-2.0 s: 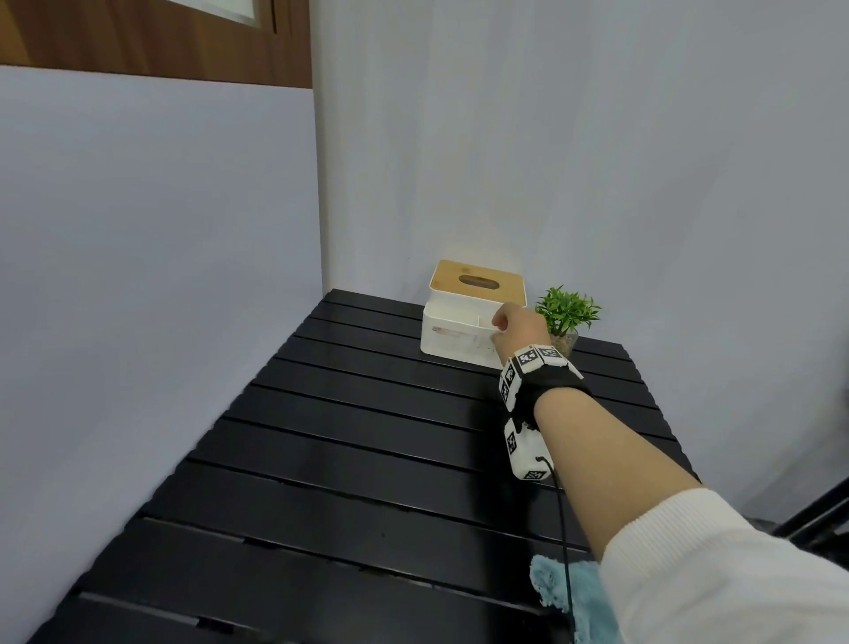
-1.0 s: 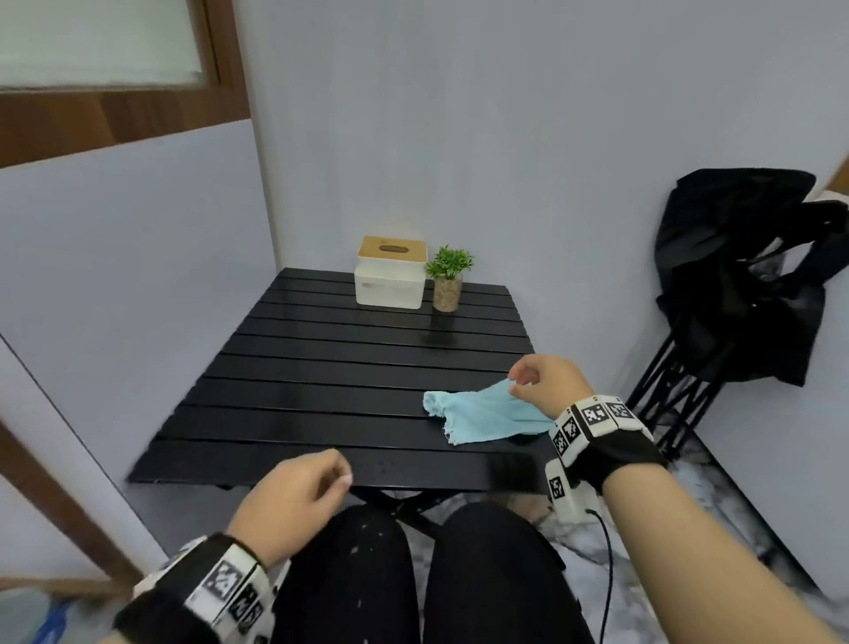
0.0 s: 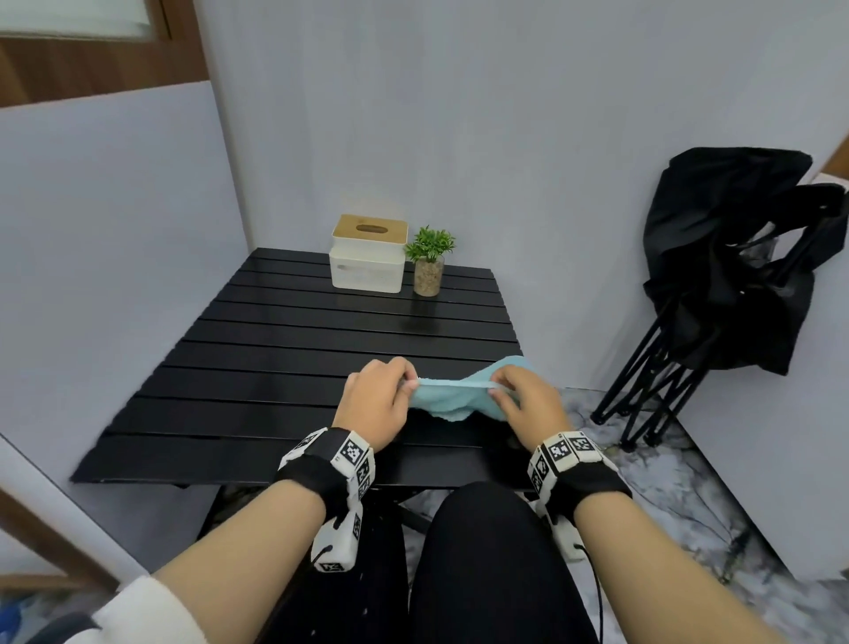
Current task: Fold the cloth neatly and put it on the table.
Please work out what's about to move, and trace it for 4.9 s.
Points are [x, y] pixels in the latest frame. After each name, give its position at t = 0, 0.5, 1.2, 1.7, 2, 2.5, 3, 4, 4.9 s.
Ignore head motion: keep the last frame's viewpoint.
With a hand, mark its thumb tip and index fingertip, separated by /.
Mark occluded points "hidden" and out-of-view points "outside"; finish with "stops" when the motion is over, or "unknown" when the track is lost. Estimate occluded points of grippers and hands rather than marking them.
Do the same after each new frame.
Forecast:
light blue cloth: [462, 394] [426, 385] [403, 343] [385, 321] [374, 319] [385, 397] [391, 413] [394, 430] [398, 426]
left hand: [412, 379]/[414, 385] [337, 351]/[339, 358] [261, 271]/[267, 279] [230, 219]/[230, 218] [199, 192]/[195, 196] [281, 283]/[285, 290] [320, 310]/[314, 303] [316, 388]/[311, 372] [309, 489]/[305, 464]
right hand: [491, 389]/[492, 390] [499, 376]/[495, 376] [490, 292]/[487, 291] [484, 246]/[482, 235] [494, 239]/[482, 222] [471, 288]/[458, 286] [476, 323]/[478, 308] [498, 376]/[489, 361] [492, 437]/[485, 411]

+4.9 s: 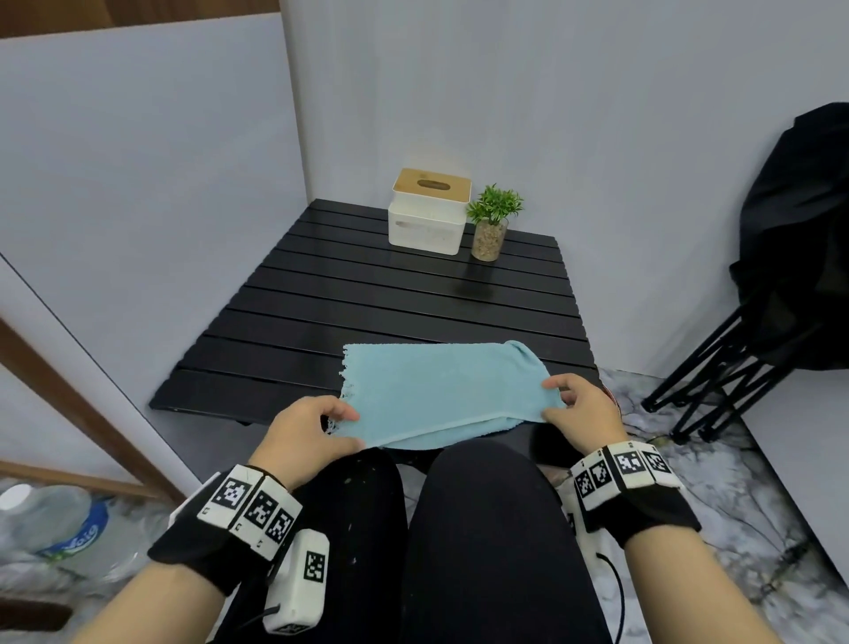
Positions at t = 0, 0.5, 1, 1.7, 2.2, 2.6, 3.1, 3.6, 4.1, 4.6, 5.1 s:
light blue cloth: [447, 390] [445, 392] [450, 386] [472, 314] [471, 372] [473, 382] [480, 383] [473, 382] [473, 380] [477, 381] [502, 382]
left hand: [362, 442]/[359, 418] [368, 443]/[359, 415] [371, 397]/[367, 387] [375, 280]/[377, 273] [380, 379]/[376, 368] [378, 388]/[380, 373] [441, 365]/[432, 335] [429, 374]/[413, 335] [417, 375]/[396, 335] [400, 394]/[384, 357] [444, 373]/[428, 331]
right hand: [547, 413]/[543, 386] [541, 413]/[525, 389] [539, 395]/[526, 376] [563, 312]/[565, 295] [558, 413]/[551, 390] [558, 420]/[556, 397] [555, 354]/[554, 344] [552, 354]/[544, 346] [563, 344]/[564, 332] [559, 412]/[560, 391] [549, 387]/[546, 368]

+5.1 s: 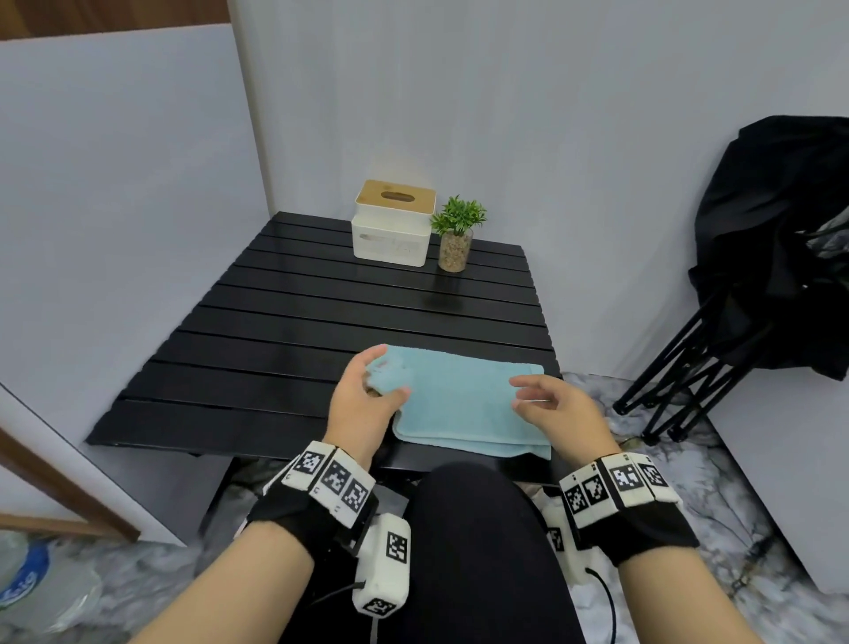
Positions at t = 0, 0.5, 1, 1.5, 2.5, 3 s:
light blue cloth: [464, 400] [493, 416] [499, 403] stops
left hand: [405, 392]/[386, 350] [483, 381]/[474, 312] [469, 436]/[466, 415] [471, 440]/[467, 412] [466, 427]/[463, 400] [464, 424]/[461, 396]
right hand: [512, 402]/[508, 383] [486, 362]/[484, 359] [539, 406]/[530, 390] [534, 432]/[532, 411] [523, 408]/[527, 373] [528, 402]/[525, 379]

